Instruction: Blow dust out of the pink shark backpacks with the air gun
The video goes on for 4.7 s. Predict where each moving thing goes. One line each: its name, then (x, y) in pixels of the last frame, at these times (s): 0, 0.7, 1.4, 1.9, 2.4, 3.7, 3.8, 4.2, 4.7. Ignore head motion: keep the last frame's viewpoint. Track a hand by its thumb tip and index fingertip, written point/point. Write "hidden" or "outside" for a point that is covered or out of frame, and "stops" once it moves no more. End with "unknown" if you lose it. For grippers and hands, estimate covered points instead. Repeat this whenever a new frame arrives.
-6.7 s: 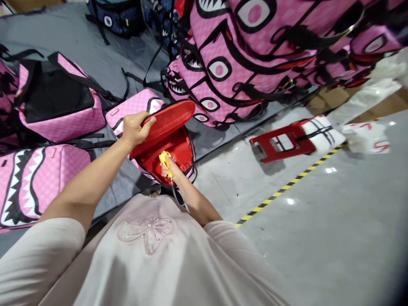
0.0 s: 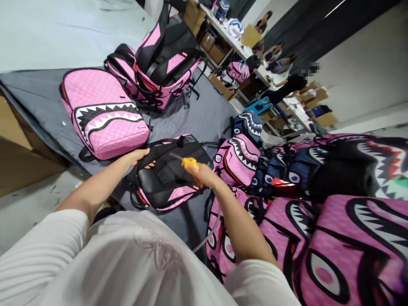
yellow air gun: (190, 166) (185, 166) (175, 183) (228, 179) (218, 216) (171, 220) (170, 214) (168, 210) (169, 220)
pink shark backpack: (171, 173) (174, 171) (177, 169) (177, 170) (176, 168) hidden hidden (180, 168) (181, 168)
left hand: (149, 149)/(155, 158) (151, 151)/(156, 161) (156, 149)/(161, 159) (173, 160)/(176, 146) (177, 193)/(181, 187) unknown
right hand: (185, 171)/(187, 177) (184, 165)/(186, 171) (176, 181)/(178, 185) (219, 185)/(221, 189) (217, 218)/(216, 224) (167, 224)/(172, 229) (166, 220)/(170, 224) (163, 215)/(167, 219) (164, 223)/(168, 227)

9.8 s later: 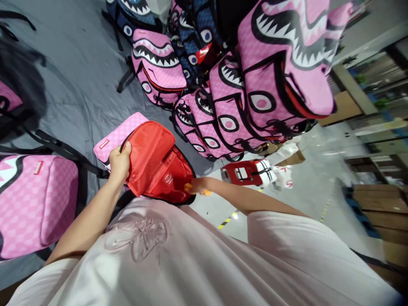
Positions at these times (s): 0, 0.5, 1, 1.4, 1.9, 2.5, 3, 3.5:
yellow air gun: hidden (165, 178) (167, 174) (172, 174) (176, 167) (181, 159) (188, 163) (198, 171)
pink shark backpack: (143, 158) (144, 164) (153, 163) (150, 159) (143, 155) (153, 164) (170, 169) (172, 168)
left hand: (130, 142)/(129, 149) (143, 144)/(141, 149) (145, 139)/(142, 142) (141, 139)/(139, 131) (181, 188)/(176, 183) (182, 190)/(181, 188) (166, 169)/(156, 170) (171, 173)/(163, 174)

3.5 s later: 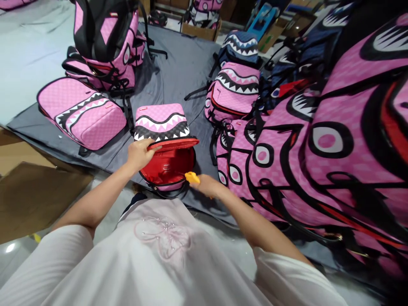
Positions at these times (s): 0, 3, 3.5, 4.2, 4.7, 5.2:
yellow air gun: (192, 178) (263, 105) (215, 139) (211, 133) (163, 144) (179, 155)
pink shark backpack: (164, 146) (211, 60) (252, 67) (244, 67) stops
pink shark backpack: (82, 115) (82, 115) (82, 115) (91, 111) (91, 118) (136, 96)
left hand: (158, 146)/(155, 145) (171, 78)/(172, 84) (230, 71)/(224, 71) (119, 118)/(106, 104) (110, 116)/(106, 115) (116, 46)/(122, 47)
right hand: (187, 187)/(191, 187) (248, 100)/(258, 101) (213, 134)/(207, 138) (202, 130)/(203, 137) (155, 143)/(162, 147) (173, 150)/(177, 153)

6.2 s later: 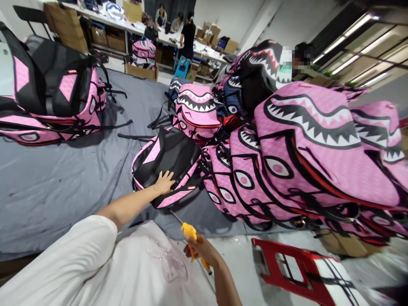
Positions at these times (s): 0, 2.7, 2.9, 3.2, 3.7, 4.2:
yellow air gun: (189, 233) (188, 185) (196, 197) (201, 206) (197, 201) (175, 240)
pink shark backpack: (168, 166) (134, 185) (142, 185) (145, 185) (155, 179) hidden
left hand: (172, 184)/(176, 180) (135, 185)/(128, 174) (158, 219)/(160, 199) (154, 199)/(156, 197) (162, 205)/(163, 192) unknown
right hand: (183, 235)/(186, 242) (185, 186)/(191, 190) (196, 192)/(200, 197) (200, 206)/(206, 216) (199, 199)/(200, 197) (175, 248)/(180, 251)

